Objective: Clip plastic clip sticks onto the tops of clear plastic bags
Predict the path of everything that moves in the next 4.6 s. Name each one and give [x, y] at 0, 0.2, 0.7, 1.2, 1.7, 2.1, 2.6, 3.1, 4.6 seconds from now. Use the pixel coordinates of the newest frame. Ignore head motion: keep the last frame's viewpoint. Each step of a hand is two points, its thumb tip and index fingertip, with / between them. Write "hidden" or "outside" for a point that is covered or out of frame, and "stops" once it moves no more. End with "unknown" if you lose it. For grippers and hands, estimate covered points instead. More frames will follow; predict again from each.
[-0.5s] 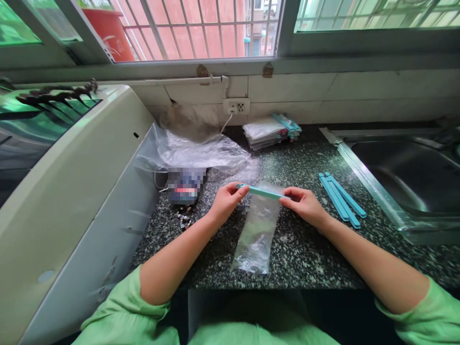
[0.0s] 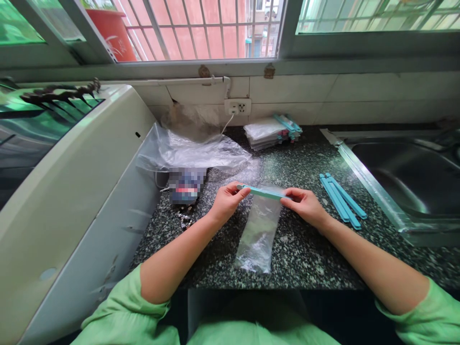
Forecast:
clear plastic bag: [259, 229] [258, 229] [261, 213] [265, 213] [258, 236] [260, 221] [246, 226] [268, 144] [262, 132]
turquoise clip stick: [262, 193] [263, 192] [270, 180] [273, 178] [259, 196] [255, 188] [250, 190] [277, 130] [282, 123]
left hand: [252, 189]/[248, 195] [252, 188]/[246, 197] [266, 207]/[264, 212] [267, 211]/[263, 218] [263, 200]/[261, 197] [250, 191]/[252, 189] [257, 191]/[254, 192] [259, 156]/[259, 158] [242, 170]/[237, 159]
right hand: [279, 200]/[280, 199] [279, 200]/[280, 199] [287, 191]/[288, 191] [291, 187]/[291, 187] [278, 202]/[279, 201] [271, 208]/[273, 211] [274, 194]/[270, 190] [289, 143]/[290, 143] [218, 136]/[218, 137]

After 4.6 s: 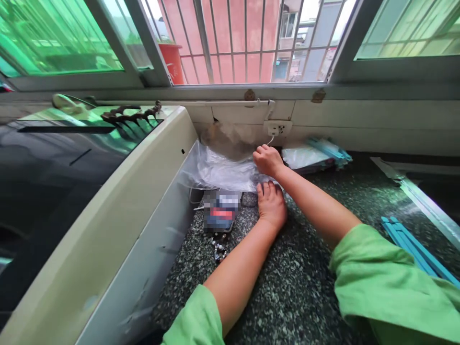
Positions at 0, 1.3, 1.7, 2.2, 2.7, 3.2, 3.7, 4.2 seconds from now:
clear plastic bag: [230, 171] [309, 240] [356, 294] [350, 334] [323, 306] [332, 340] [315, 289] [336, 334]
left hand: [281, 196]/[275, 183] [272, 195]/[281, 203] [292, 213]/[286, 216] [332, 257]/[327, 238] [313, 235]/[303, 236] [326, 248]/[307, 248] [302, 228]/[287, 228] [327, 251]/[314, 250]
right hand: [257, 157]/[255, 157] [387, 235]/[372, 230] [386, 243]/[373, 237] [374, 264]/[360, 262] [351, 253]/[349, 254] [345, 264]/[349, 268] [368, 255]/[373, 259] [335, 255]/[338, 261]

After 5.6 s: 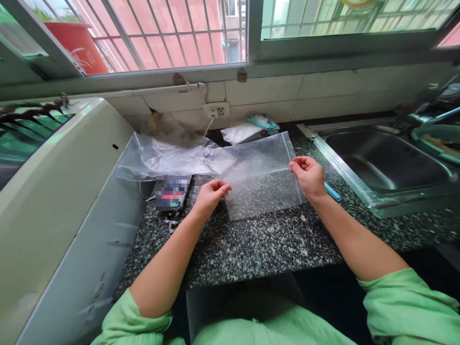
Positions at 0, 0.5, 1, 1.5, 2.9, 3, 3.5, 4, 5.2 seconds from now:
clear plastic bag: [260, 176] [245, 174] [248, 169] [260, 183] [247, 234] [247, 234] [241, 214] [237, 208] [236, 228]
turquoise clip stick: [324, 184] [324, 184] [324, 184] [324, 184] [324, 184] [324, 184] [324, 184] [324, 184] [289, 159]
left hand: [233, 186]/[230, 190] [216, 176]/[207, 164] [213, 177]/[214, 177] [247, 214]/[249, 216] [239, 187]/[235, 195] [238, 185]/[234, 194] [225, 179]/[226, 185] [223, 178]/[222, 183] [234, 188]/[236, 188]
right hand: [287, 161]/[293, 161] [278, 175]/[278, 165] [285, 169]/[282, 169] [289, 169]/[285, 170] [258, 187]/[264, 193] [258, 187]/[265, 193] [250, 201]/[256, 207] [251, 210]/[256, 215] [299, 169]/[301, 170]

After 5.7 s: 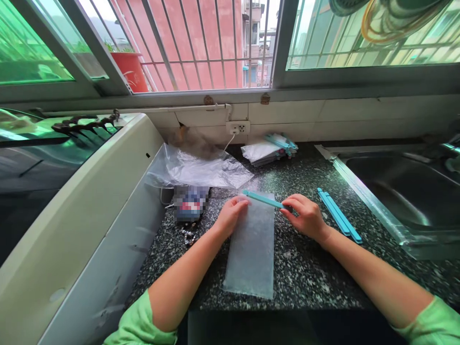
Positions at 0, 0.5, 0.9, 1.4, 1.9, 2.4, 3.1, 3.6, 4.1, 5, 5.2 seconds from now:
clear plastic bag: [252, 245] [253, 248] [253, 250] [252, 250] [253, 250] [251, 250] [248, 246] [245, 246] [243, 249] [248, 242] [247, 241]
turquoise clip stick: [266, 200] [264, 203] [265, 205] [263, 205] [264, 205] [268, 202] [283, 201] [290, 200] [290, 198] [287, 203] [286, 204]
left hand: [250, 202]/[250, 205] [250, 205]/[248, 208] [248, 197]/[251, 207] [247, 197]/[250, 209] [247, 197]/[250, 208] [245, 196]/[248, 205] [239, 192]/[246, 200] [236, 190]/[242, 195] [233, 190]/[238, 193] [240, 189]/[242, 201] [240, 191]/[242, 201]
right hand: [282, 208]/[282, 207] [282, 209]/[280, 207] [281, 211]/[279, 209] [281, 211]/[278, 210] [281, 210]/[278, 210] [283, 208]/[281, 206] [290, 203]/[288, 201] [293, 203]/[292, 199] [294, 201]/[293, 197] [285, 207]/[284, 204] [284, 209]/[283, 205]

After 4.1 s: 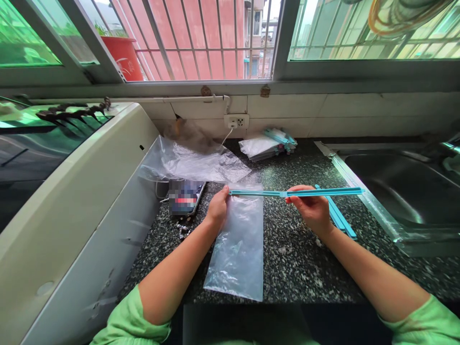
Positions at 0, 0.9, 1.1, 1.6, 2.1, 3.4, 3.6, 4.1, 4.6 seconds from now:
clear plastic bag: [237, 243] [242, 237] [242, 236] [248, 235] [252, 240] stops
turquoise clip stick: [286, 194] [283, 199] [282, 200] [296, 191] [289, 199] [283, 200] [283, 201] [279, 200] [277, 201]
left hand: [229, 184]/[234, 188] [235, 184]/[238, 196] [236, 185]/[238, 196] [245, 198]/[244, 197] [252, 200]/[257, 199] [248, 196]/[240, 204] [248, 197]/[240, 204] [249, 198]/[241, 207] [249, 198]/[242, 208]
right hand: [291, 196]/[290, 193] [281, 203]/[280, 199] [280, 205]/[280, 201] [291, 193]/[291, 189] [282, 199]/[282, 197] [284, 205]/[283, 200] [285, 205]/[286, 202] stops

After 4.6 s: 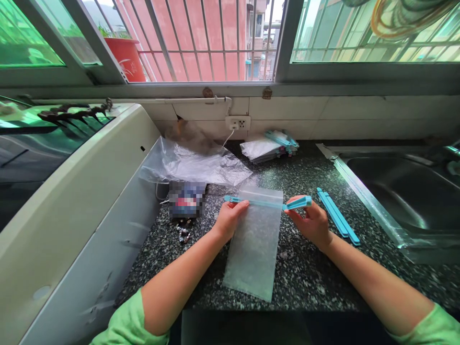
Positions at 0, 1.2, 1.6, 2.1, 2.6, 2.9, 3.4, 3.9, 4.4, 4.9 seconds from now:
clear plastic bag: [254, 243] [259, 246] [260, 244] [260, 244] [260, 245] [260, 245] [258, 246] [266, 220] [255, 226] [253, 218]
turquoise clip stick: [279, 205] [256, 203] [258, 201] [261, 202] [262, 203] [262, 203] [261, 205] [274, 189] [255, 193] [247, 188]
left hand: [251, 202]/[243, 211] [254, 207]/[249, 214] [252, 206]/[249, 209] [246, 197]/[241, 211] [249, 200]/[247, 207] [250, 199]/[244, 211] [249, 197]/[243, 211] [257, 216]/[256, 221] [254, 202]/[255, 205] [246, 196]/[247, 197]
right hand: [287, 209]/[288, 206] [284, 209]/[277, 204] [284, 206]/[279, 203] [283, 205]/[285, 194] [280, 206]/[282, 207] [280, 207]/[282, 208] [278, 210]/[281, 212] [292, 196]/[291, 197] [275, 211]/[272, 210] [268, 225]/[271, 231]

